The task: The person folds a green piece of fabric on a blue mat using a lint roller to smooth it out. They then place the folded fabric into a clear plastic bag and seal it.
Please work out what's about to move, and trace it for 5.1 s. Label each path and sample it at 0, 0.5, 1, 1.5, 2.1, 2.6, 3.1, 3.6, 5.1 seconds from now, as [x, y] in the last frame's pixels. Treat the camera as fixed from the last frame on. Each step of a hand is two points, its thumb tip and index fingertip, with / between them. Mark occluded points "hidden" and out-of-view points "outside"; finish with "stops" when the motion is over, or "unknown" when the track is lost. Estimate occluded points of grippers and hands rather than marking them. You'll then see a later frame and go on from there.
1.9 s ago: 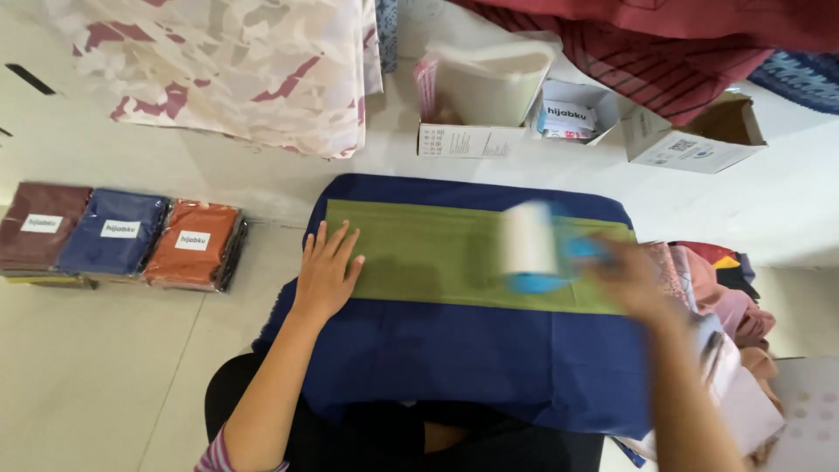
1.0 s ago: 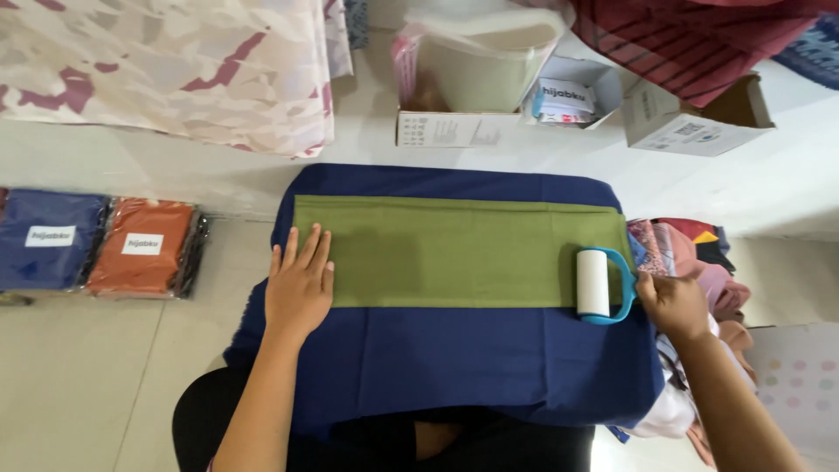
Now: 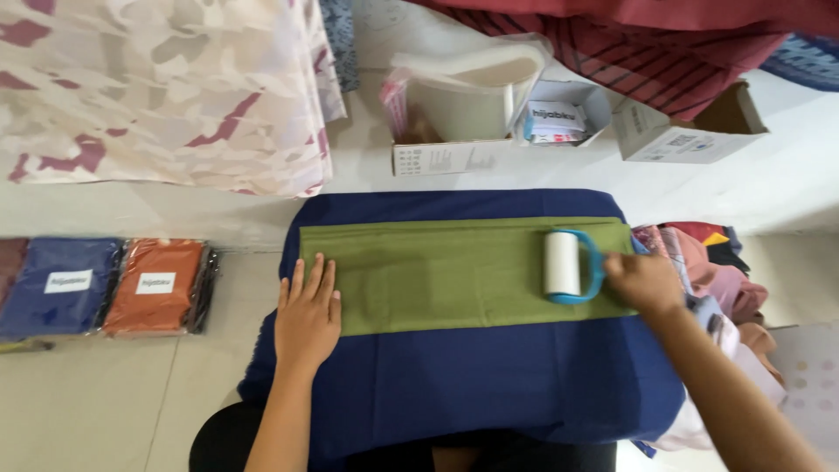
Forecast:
blue-handled lint roller: [589, 265] [460, 246] [516, 234] [613, 242] [622, 298] [604, 297] [598, 258] [612, 240] [812, 163]
left hand: [336, 292]/[332, 263] [357, 270]/[349, 243] [365, 269]/[349, 240] [359, 276]/[343, 241] [452, 289]/[443, 252] [455, 288]/[451, 250] [455, 288]/[448, 252] stops
right hand: [610, 264]/[621, 266] [476, 236]/[493, 248] [531, 219]/[546, 235] [646, 231]/[657, 252] [654, 288]/[653, 310] [612, 317]/[632, 289] [599, 281]/[606, 260] [612, 256]/[617, 238] [837, 186]/[807, 159]

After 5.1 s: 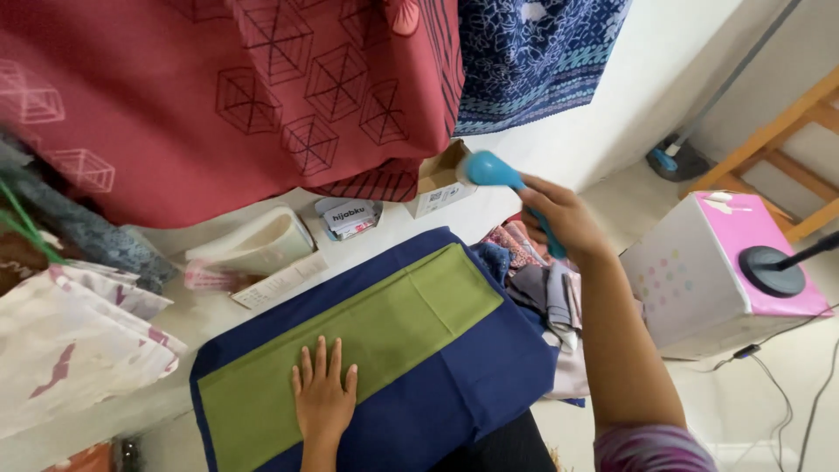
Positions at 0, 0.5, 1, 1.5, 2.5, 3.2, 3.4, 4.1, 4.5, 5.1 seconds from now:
olive green fabric: [354, 345] [354, 345] [354, 345] [363, 342] [290, 385] [282, 385] stops
blue-handled lint roller: [509, 181] [458, 183] stops
left hand: [354, 370]/[335, 343] [357, 369]/[336, 341] [349, 371]/[329, 345] [181, 416]/[213, 385] [244, 422]/[212, 380] [239, 402]/[218, 383] [273, 377]/[252, 357] [284, 380]/[259, 358] [296, 372]/[280, 347] [280, 376]/[248, 362]
right hand: [526, 192]/[510, 176] [548, 160]/[537, 157] [495, 312]/[490, 315] [467, 282]/[475, 273] [368, 404]/[361, 374] [345, 347]/[337, 327] [301, 309]/[309, 305] [316, 321]/[324, 295] [300, 365]/[301, 330] [341, 342]/[355, 309]

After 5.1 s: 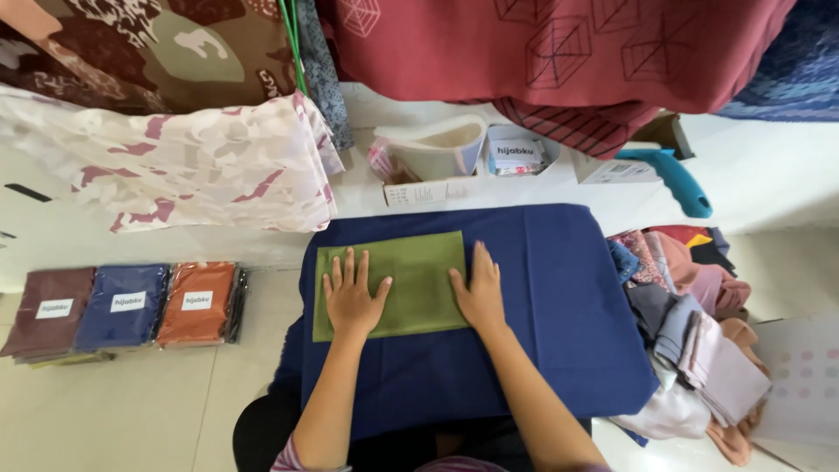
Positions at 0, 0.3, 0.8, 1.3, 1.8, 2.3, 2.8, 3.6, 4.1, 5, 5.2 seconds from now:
olive green fabric: [392, 286] [392, 286] [398, 280] [424, 285] [513, 363] [479, 336] [480, 325] stops
left hand: [389, 279]/[365, 255] [388, 280]/[363, 254] [435, 239]/[423, 228] [422, 250]/[410, 238] [427, 285]/[411, 286] [430, 276]/[414, 253] [462, 273]/[443, 246] [471, 342]/[453, 305] [471, 340]/[453, 304] [468, 271]/[453, 243] [468, 270]/[455, 243]
right hand: [451, 275]/[474, 251] [449, 311]/[466, 312] [452, 310]/[460, 295] [468, 299]/[468, 289] [564, 249]/[568, 250] [501, 258]/[518, 244] [467, 267]/[487, 237] [506, 253]/[511, 234] [519, 254]/[527, 235] [512, 253]/[531, 232] [509, 245]/[523, 233]

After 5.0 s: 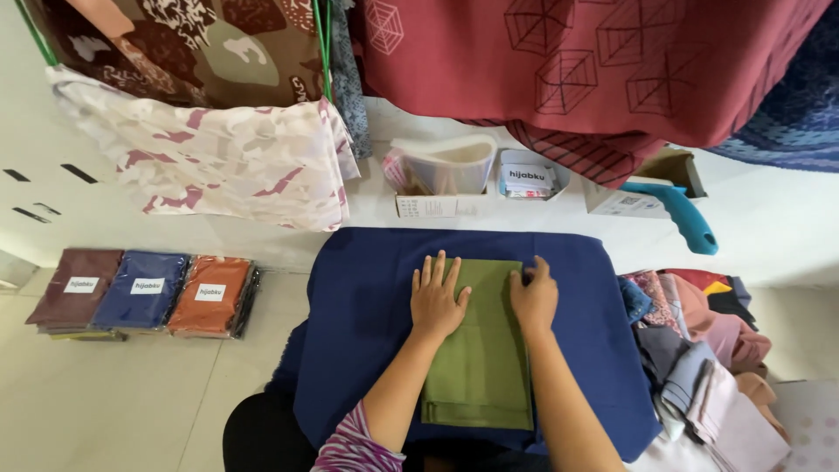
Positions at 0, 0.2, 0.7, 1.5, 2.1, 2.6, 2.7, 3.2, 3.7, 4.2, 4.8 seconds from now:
blue-handled lint roller: [673, 201] [673, 201] [673, 201] [673, 201] [673, 201] [673, 201] [673, 201] [667, 193] [500, 340] [500, 333] [510, 271]
left hand: [468, 289]/[458, 260] [469, 288]/[459, 260] [468, 288]/[458, 259] [466, 291]/[455, 261] [464, 331]/[456, 298] [461, 382]/[447, 332] [451, 394]/[437, 346] [454, 414]/[464, 393] [467, 435]/[483, 398] stops
right hand: [515, 277]/[537, 258] [514, 269]/[529, 259] [513, 267]/[519, 260] [477, 294]/[501, 268] [472, 330]/[493, 298] [485, 353]/[513, 312] [546, 317]/[555, 290] [678, 221]/[683, 197] [505, 377]/[515, 340] [503, 368]/[514, 335] [513, 293]/[523, 271]

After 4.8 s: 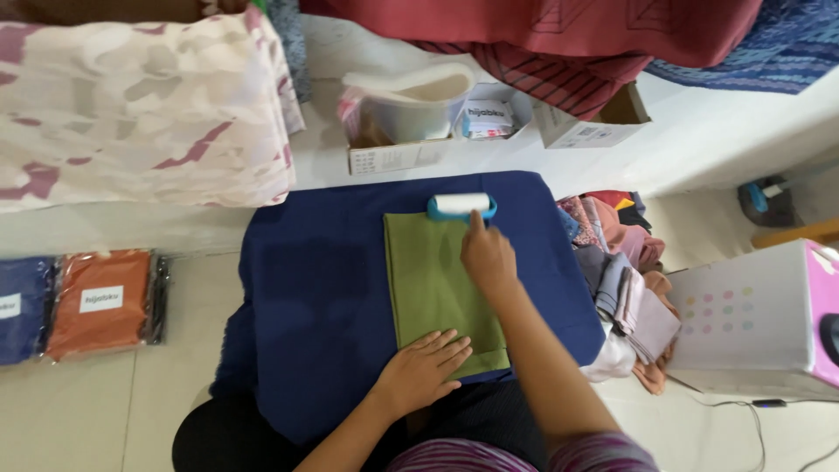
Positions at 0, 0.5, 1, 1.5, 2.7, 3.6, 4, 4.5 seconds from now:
blue-handled lint roller: [465, 215] [431, 301] [413, 251] [407, 230] [445, 282] [429, 260] [468, 347] [451, 306]
left hand: [458, 384]/[465, 346] [455, 375]/[457, 349] [457, 379]/[459, 356] [458, 380]/[463, 349] [458, 382]/[461, 351] [403, 232]/[413, 214] stops
right hand: [472, 236]/[478, 213] [447, 336]/[445, 298] [421, 283]/[424, 249] [415, 261]/[418, 227] [456, 313]/[458, 278] [443, 290]/[440, 260] [483, 386]/[480, 347] [465, 339]/[460, 304]

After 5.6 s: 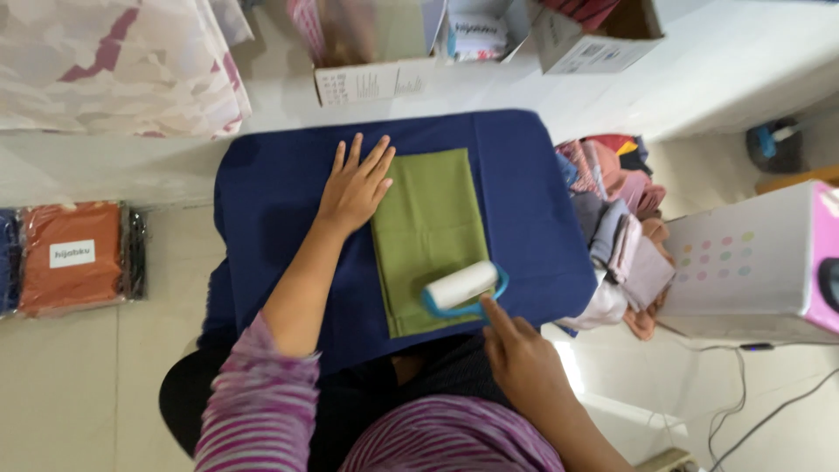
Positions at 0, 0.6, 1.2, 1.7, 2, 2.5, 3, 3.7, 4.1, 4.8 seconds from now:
olive green fabric: [430, 240] [430, 240] [430, 240] [430, 240] [430, 240] [415, 239] [413, 220] [422, 251] stops
blue-handled lint roller: [472, 299] [459, 209] [517, 276] [618, 19] [614, 51] stops
left hand: [389, 180]/[390, 147] [440, 275]/[414, 212] [441, 282]/[411, 209] [434, 273]/[408, 212] [429, 272]/[408, 215] [365, 169]/[355, 148] [359, 148]/[353, 128] [381, 282]/[381, 270] [370, 297]/[379, 294] [416, 259]/[416, 224]
right hand: [489, 338]/[488, 296] [471, 237]/[472, 205] [551, 306]/[545, 270] [665, 40]/[654, 19] [700, 27]/[712, 7] [445, 173]/[454, 131] [451, 159]/[453, 144] [472, 257]/[474, 246] [481, 276]/[469, 272] [423, 251]/[433, 212]

